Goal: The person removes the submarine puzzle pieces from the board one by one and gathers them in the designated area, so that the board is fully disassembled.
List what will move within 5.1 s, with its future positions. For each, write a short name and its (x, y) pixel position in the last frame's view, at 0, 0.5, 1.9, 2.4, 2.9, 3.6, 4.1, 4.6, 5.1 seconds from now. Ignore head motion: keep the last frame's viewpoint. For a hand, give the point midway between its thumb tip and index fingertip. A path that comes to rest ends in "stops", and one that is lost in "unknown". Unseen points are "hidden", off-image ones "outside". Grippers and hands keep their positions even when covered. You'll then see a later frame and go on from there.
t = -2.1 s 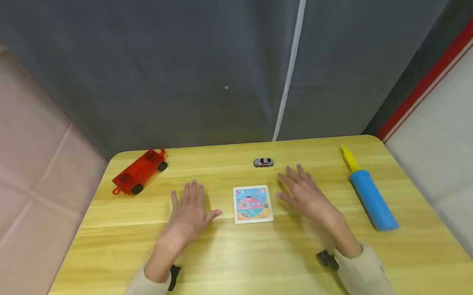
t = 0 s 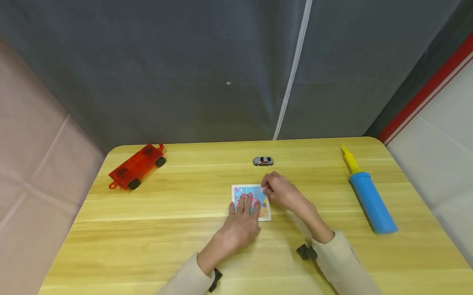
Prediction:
blue corner puzzle piece: (260, 191) (260, 190) (285, 187) (303, 185) (309, 186) (313, 184) stops
right hand: (264, 190) (264, 188) (288, 183) (306, 182) (312, 183) (316, 182) (318, 182) (318, 182) (304, 178)

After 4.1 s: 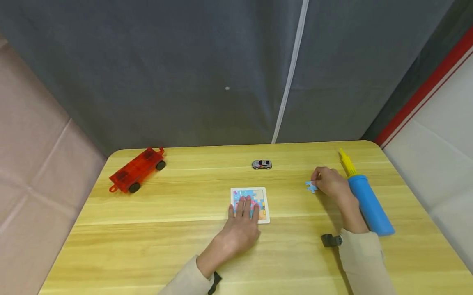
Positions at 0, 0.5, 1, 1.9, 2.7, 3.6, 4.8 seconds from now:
blue edge puzzle piece: (248, 193) (248, 193) (248, 193) (248, 193) (248, 193) (249, 192) (292, 186)
right hand: (316, 184) (316, 184) (302, 180) (255, 195) (255, 193) (253, 192) (297, 184)

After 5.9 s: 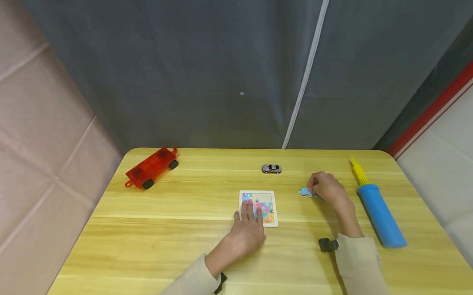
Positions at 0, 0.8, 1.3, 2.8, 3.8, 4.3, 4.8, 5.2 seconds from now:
blue corner puzzle piece with pink spot: (247, 197) (247, 197) (247, 197) (247, 198) (266, 189) (290, 188) stops
left hand: (264, 223) (263, 222) (264, 222) (256, 226) (254, 226) (254, 224) (264, 228) (263, 229)
right hand: (312, 191) (311, 191) (304, 188) (250, 197) (268, 185) (293, 186) stops

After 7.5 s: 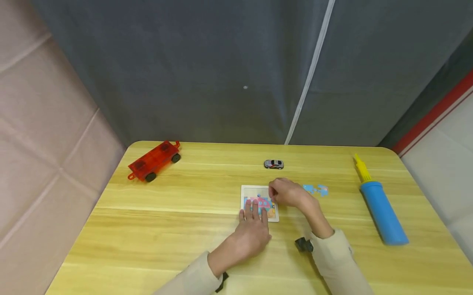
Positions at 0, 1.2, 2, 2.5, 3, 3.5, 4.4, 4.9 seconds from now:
pink and blue edge puzzle piece: (270, 203) (271, 203) (306, 204) (327, 205) stops
right hand: (273, 201) (271, 198) (312, 201) (334, 202) (335, 200) (335, 200) (304, 188) (264, 199)

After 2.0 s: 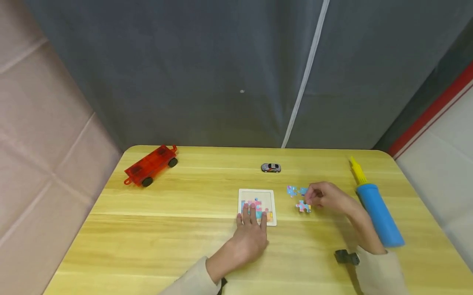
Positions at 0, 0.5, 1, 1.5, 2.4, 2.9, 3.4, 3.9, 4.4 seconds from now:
pink and blue edge puzzle piece: (303, 206) (325, 207) stops
left hand: (267, 230) (268, 230) (268, 230) (267, 230) (264, 225) (257, 228) stops
right hand: (309, 203) (331, 204) (332, 202) (332, 202) (301, 191) (261, 202) (258, 202) (259, 202) (271, 201)

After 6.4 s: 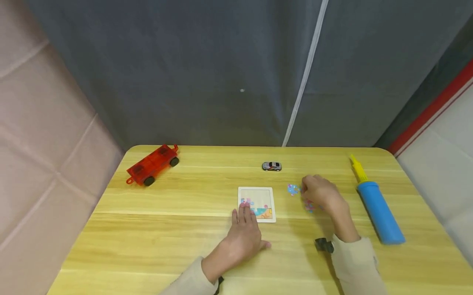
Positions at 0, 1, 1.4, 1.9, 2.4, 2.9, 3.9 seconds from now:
blue and pink side puzzle piece: (246, 202) (246, 202) (246, 202) (247, 202) (278, 201) (295, 203) (293, 202)
right hand: (304, 196) (250, 201) (250, 200) (252, 200) (282, 197) (304, 200) (298, 197)

